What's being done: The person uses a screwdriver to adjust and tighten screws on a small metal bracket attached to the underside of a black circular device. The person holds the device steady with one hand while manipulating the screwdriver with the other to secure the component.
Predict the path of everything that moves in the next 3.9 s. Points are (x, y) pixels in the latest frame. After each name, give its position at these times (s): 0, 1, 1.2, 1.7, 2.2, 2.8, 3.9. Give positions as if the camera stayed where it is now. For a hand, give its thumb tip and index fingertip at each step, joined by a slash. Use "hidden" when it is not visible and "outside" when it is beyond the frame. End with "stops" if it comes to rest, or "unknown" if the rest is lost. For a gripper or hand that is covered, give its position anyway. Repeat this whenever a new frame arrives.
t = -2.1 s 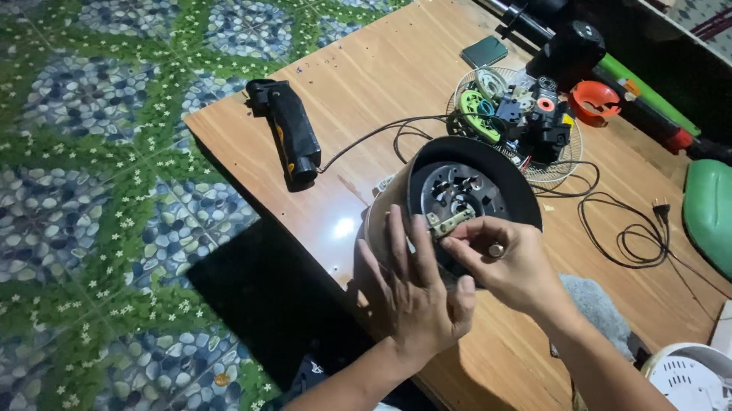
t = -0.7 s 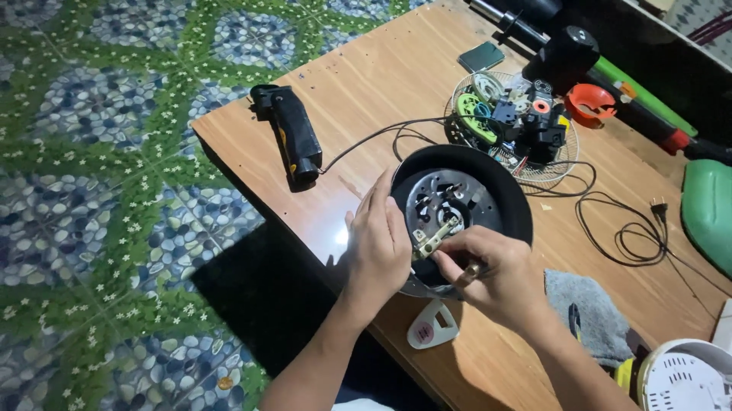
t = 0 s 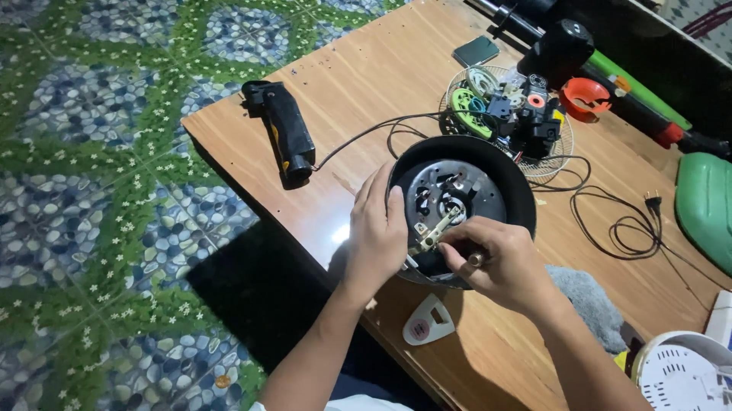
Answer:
clear-handled screwdriver: (476, 259) (475, 265) (474, 266) (479, 269) (490, 272) (477, 277) (475, 279)
left hand: (394, 186)/(393, 162) (388, 218)/(392, 166) stops
right hand: (444, 249)/(440, 241) (441, 256)/(443, 252) (442, 256)/(445, 252) (444, 259)/(441, 249) (452, 256)/(446, 246) (452, 258)/(441, 249) (444, 264)/(438, 252)

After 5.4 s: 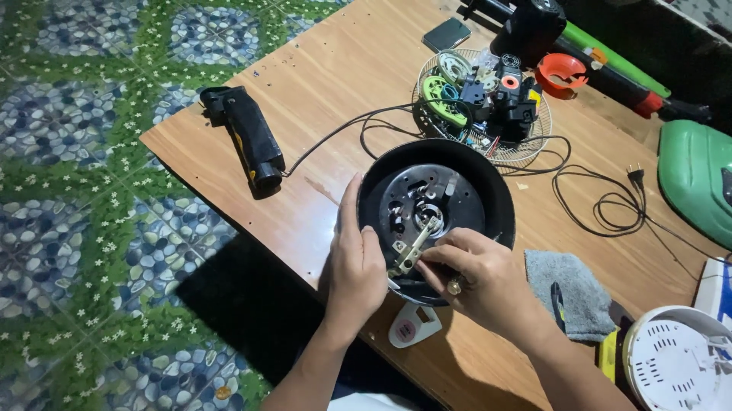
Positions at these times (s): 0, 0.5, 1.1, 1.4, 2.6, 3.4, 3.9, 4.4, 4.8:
clear-handled screwdriver: (456, 285) (456, 290) (461, 283) (465, 280) (491, 277) (575, 292) (506, 311) (496, 305) (490, 302)
right hand: (422, 267)/(418, 258) (427, 263)/(420, 260) (429, 265)/(423, 257) (431, 260)/(426, 252) (447, 261)/(437, 245) (591, 291)/(556, 286) (482, 311)/(497, 304) (472, 303)/(486, 298) (466, 300)/(479, 296)

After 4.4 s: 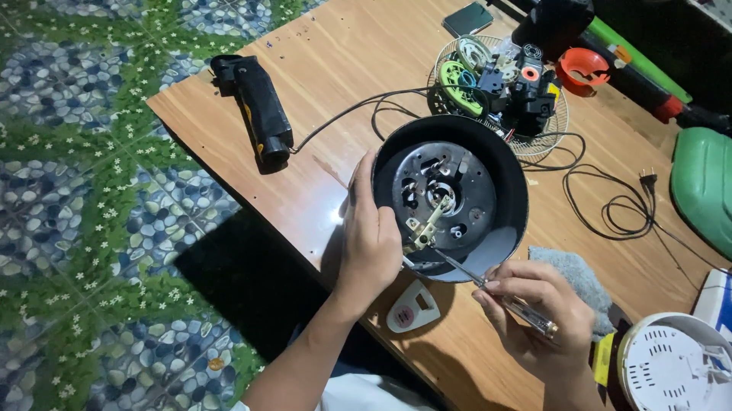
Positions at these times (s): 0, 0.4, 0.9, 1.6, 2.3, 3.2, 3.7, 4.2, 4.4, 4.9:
clear-handled screwdriver: (503, 297) (498, 294) (496, 294) (496, 293) (497, 287) (497, 285) (501, 284) (498, 253) (459, 237) (452, 245)
right hand: (479, 294)/(493, 289) (473, 289)/(487, 286) (469, 288)/(486, 285) (471, 284)/(487, 281) (473, 280)/(487, 277) (473, 277)/(485, 277) (476, 276)/(492, 277) (462, 247)/(471, 234) (445, 249)/(446, 232) (438, 250)/(441, 239)

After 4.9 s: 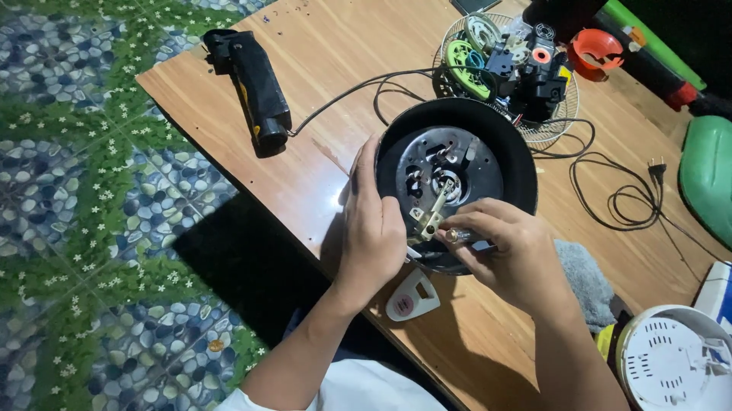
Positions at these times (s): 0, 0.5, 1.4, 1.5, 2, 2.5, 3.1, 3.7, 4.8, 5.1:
clear-handled screwdriver: (456, 235) (452, 227) (448, 235) (447, 235) (447, 235) (449, 243) (449, 245) (460, 246) (482, 250) (487, 248)
right hand: (442, 240)/(446, 229) (446, 232)/(444, 224) (453, 233)/(448, 223) (454, 231)/(447, 224) (453, 231)/(448, 223) (453, 233)/(448, 226) (452, 246)/(441, 231) (450, 241)/(441, 228) (448, 233)/(447, 225) (450, 228)/(442, 221)

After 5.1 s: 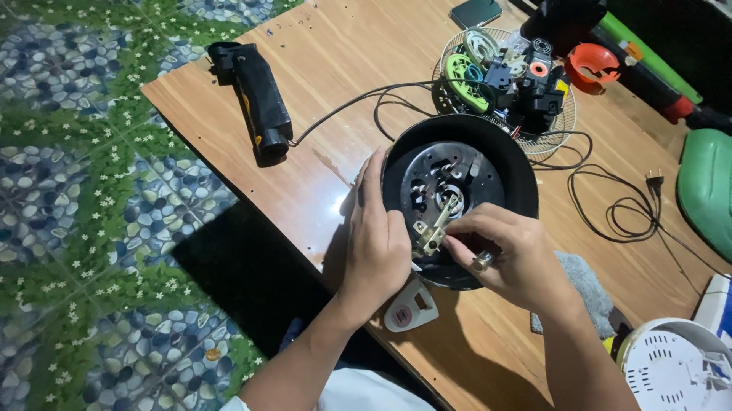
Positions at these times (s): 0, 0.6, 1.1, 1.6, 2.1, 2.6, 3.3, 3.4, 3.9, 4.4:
clear-handled screwdriver: (484, 259) (557, 295) (519, 273) (518, 274) (521, 266) (531, 277) hidden hidden hidden hidden
left hand: (383, 221)/(383, 149) (383, 220)/(382, 149) (379, 220)/(379, 148) (381, 224)/(378, 152) (382, 215)/(377, 150) (384, 208)/(378, 154) stops
right hand: (447, 239)/(440, 232) (482, 253)/(483, 248) (507, 276)/(516, 262) (510, 284)/(508, 267) (519, 277)/(522, 266) (538, 247)/(544, 230) (436, 253)/(434, 220) (436, 251)/(431, 222) (434, 250)/(424, 225) (448, 255)/(442, 216)

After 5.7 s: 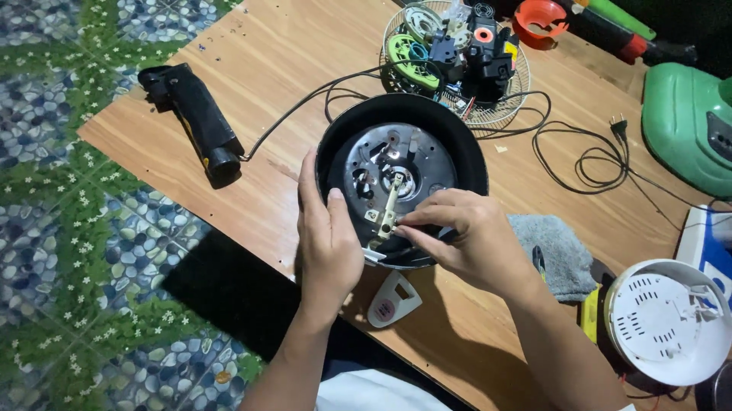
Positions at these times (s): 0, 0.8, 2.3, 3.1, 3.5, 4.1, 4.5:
right hand: (402, 229)/(396, 220) (400, 233)/(396, 229) (471, 249)/(472, 244) (411, 223)/(396, 213) (410, 230)/(399, 220) (403, 230)/(399, 226) (400, 236)/(399, 230)

